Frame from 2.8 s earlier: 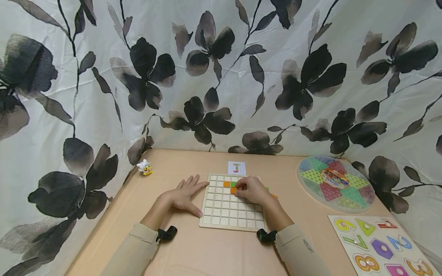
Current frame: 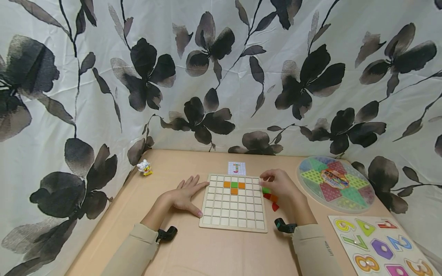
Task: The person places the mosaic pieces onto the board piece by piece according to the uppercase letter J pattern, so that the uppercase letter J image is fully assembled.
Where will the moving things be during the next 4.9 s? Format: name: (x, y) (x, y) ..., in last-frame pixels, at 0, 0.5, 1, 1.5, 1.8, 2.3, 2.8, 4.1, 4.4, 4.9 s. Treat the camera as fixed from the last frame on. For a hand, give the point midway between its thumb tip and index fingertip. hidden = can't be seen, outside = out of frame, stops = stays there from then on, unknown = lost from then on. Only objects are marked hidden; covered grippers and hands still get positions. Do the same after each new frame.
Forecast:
green square tile: (266, 190) (265, 190) (265, 190) (265, 190) (265, 190) (265, 189) (265, 187) (261, 180) (259, 180) (254, 180)
right hand: (259, 181) (262, 186) (262, 188) (262, 190) (262, 190) (262, 189) (263, 186) (260, 179) (259, 180) (254, 180)

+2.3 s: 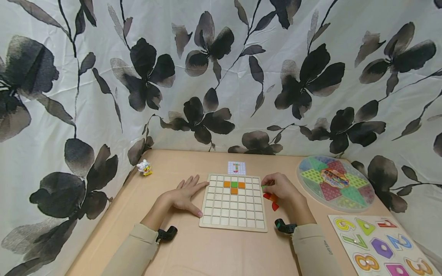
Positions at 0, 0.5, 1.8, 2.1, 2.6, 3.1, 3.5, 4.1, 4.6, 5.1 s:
green square tile: (265, 189) (265, 187) (260, 180) (259, 180) (254, 179) (248, 182) (245, 184) (239, 189) (236, 195) (234, 197)
right hand: (262, 188) (263, 186) (260, 179) (258, 180) (254, 180) (249, 182) (244, 186) (239, 191) (235, 197) (234, 199)

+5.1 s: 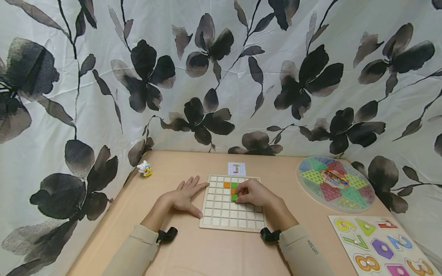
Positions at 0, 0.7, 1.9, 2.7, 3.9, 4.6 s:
right hand: (233, 200) (233, 200) (237, 190) (252, 181) (270, 192) (271, 199)

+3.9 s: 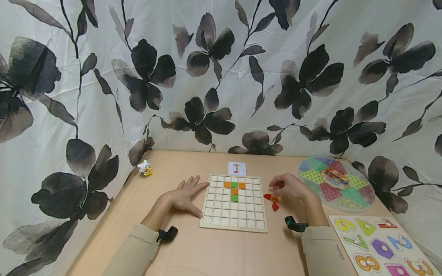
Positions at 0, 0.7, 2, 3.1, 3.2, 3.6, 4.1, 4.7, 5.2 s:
orange square tile: (274, 199) (274, 198) (274, 197) (267, 188) (264, 188) (257, 187) (250, 187) (243, 190) (237, 197)
right hand: (270, 192) (271, 199) (271, 197) (268, 189) (266, 189) (257, 188) (249, 189) (243, 192) (237, 199)

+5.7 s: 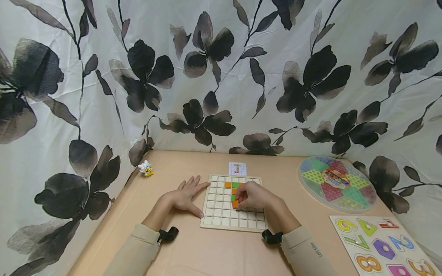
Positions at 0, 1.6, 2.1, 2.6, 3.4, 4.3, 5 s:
right hand: (235, 207) (235, 209) (235, 208) (240, 197) (256, 185) (266, 191) (266, 195)

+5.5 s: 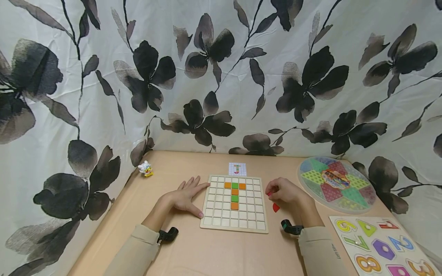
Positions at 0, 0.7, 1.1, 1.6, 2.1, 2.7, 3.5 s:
red quarter-circle tile: (270, 193) (269, 192) (264, 186) (258, 186) (250, 191) (242, 198) (236, 206)
right hand: (267, 198) (267, 194) (261, 190) (255, 190) (247, 194) (241, 200) (235, 209)

